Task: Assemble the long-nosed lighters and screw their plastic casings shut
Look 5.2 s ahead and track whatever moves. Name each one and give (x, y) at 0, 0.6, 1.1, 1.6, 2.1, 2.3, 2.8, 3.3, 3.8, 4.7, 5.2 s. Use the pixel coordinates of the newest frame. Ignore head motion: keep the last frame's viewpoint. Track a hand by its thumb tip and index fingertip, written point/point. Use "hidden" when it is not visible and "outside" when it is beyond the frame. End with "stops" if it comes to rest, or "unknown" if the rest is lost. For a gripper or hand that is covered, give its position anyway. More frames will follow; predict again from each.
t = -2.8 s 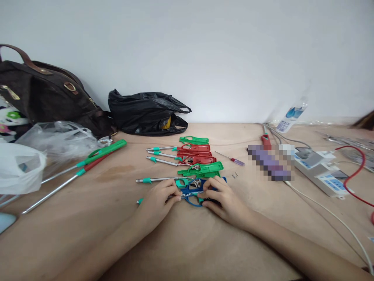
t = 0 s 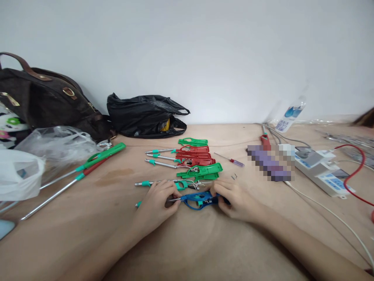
left hand: (176, 199)/(178, 202) (176, 199)/(179, 202) (176, 199)/(178, 202) (175, 200)/(179, 201) (175, 201)/(178, 202) (175, 201)/(179, 202) (178, 200)/(182, 200) (185, 203)/(183, 206) (191, 201)/(185, 202) (186, 204)/(187, 208) (187, 194)/(190, 189)
right hand: (223, 198)/(214, 201) (208, 202)/(201, 200) (205, 206)/(198, 197) (203, 206)/(197, 197) (203, 205)/(197, 198) (203, 205)/(196, 198) (203, 204)/(196, 198) (202, 204)/(197, 199) (203, 206)/(197, 197) (201, 210)/(205, 207) (200, 204)/(207, 207)

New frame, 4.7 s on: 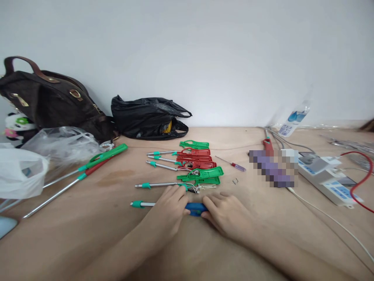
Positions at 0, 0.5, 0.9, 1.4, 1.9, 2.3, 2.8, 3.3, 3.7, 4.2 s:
blue long-nosed lighter: (192, 208) (193, 204) (198, 192) (192, 203) (193, 203) (194, 207) (196, 213) (196, 215) (195, 209) (198, 203)
left hand: (186, 207)/(187, 212) (187, 198)/(190, 193) (167, 176)/(166, 173) (187, 201)/(185, 198) (190, 205)/(185, 202) (190, 211)/(188, 205) (192, 211)/(188, 218) (191, 213)/(189, 221) (195, 210)/(191, 212) (188, 205)/(195, 204)
right hand: (201, 214)/(205, 212) (200, 208)/(207, 211) (207, 198)/(212, 204) (206, 207)/(212, 212) (206, 207)/(212, 213) (206, 210)/(211, 216) (204, 215)/(210, 221) (203, 217)/(208, 223) (195, 212)/(204, 213) (242, 175)/(236, 177)

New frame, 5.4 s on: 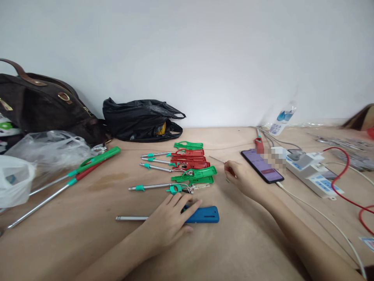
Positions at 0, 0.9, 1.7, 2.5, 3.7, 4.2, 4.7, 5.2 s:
blue long-nosed lighter: (192, 215) (183, 204) stops
small purple-handled screwdriver: (223, 163) (223, 163) (223, 163) (223, 163) (215, 178) (216, 177) (214, 180) (203, 181)
left hand: (191, 221)/(204, 204) (187, 211)/(196, 206) (187, 213)/(196, 206) (186, 213)/(196, 206) (185, 209)/(196, 206) stops
right hand: (229, 172)/(228, 176) (201, 196)/(202, 200) (203, 199)/(203, 202) (205, 187)/(205, 188) (221, 170)/(221, 172) (224, 168)/(223, 171) (221, 175)/(218, 173) (204, 177)/(195, 175)

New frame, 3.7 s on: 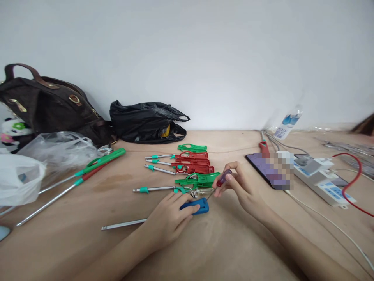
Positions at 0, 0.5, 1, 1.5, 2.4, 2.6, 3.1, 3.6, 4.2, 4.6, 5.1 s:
small purple-handled screwdriver: (220, 182) (222, 181) (220, 183) (209, 186) (210, 189) stops
right hand: (227, 174)/(226, 175) (230, 172)/(228, 175) (227, 179)/(223, 177) (209, 180)/(201, 178) (208, 181)/(209, 181) (205, 181)/(210, 183) (213, 177)/(212, 183) (209, 179)/(211, 180) (210, 178)/(212, 182) (210, 180)/(214, 183) (208, 183)/(215, 186)

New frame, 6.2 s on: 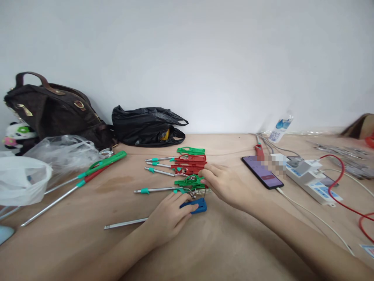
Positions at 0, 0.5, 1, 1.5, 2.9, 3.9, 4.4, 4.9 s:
small purple-handled screwdriver: (207, 187) (208, 188) (207, 188) (208, 190) (207, 191) (208, 188) (208, 191) (219, 171)
left hand: (189, 212)/(199, 210) (189, 211)/(199, 209) (189, 212)/(199, 210) (189, 212)/(198, 209) (188, 211)/(199, 210) (188, 212)/(199, 209) (191, 214)/(199, 211) (182, 220)/(195, 215)
right hand: (204, 179)/(205, 183) (212, 180)/(209, 185) (210, 182)/(207, 185) (208, 181)/(210, 183) (208, 184)/(211, 185) (211, 182)/(212, 185) (210, 181)/(216, 189) (214, 168)/(222, 174)

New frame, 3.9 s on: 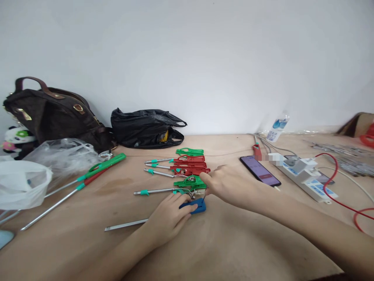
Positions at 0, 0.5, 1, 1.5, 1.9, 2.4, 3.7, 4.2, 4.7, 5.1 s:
blue long-nosed lighter: (185, 206) (188, 210) (186, 210) (128, 172) (128, 176) (113, 195) stops
small purple-handled screwdriver: (207, 188) (207, 191) (217, 171) (229, 164) (226, 170) hidden hidden (227, 173) stops
green plastic casing half: (194, 182) (194, 182) (194, 182) (194, 182) (194, 182) (194, 182) (199, 170) (198, 211) stops
left hand: (188, 212)/(198, 209) (190, 214)/(199, 211) (182, 220)/(194, 215) (139, 171)/(141, 164) (134, 174)/(136, 169) (162, 184)/(165, 182) (178, 197)/(186, 188) (164, 188)/(170, 192) (170, 191)/(174, 193) (170, 193)/(174, 193)
right hand: (209, 182)/(210, 185) (209, 181)/(215, 190) (212, 168)/(220, 175) (230, 163)/(235, 165) (228, 173)/(231, 174) (210, 182)/(207, 175) (211, 179)/(210, 173) (214, 220)/(211, 210) (214, 221)/(210, 208) (212, 225)/(208, 209)

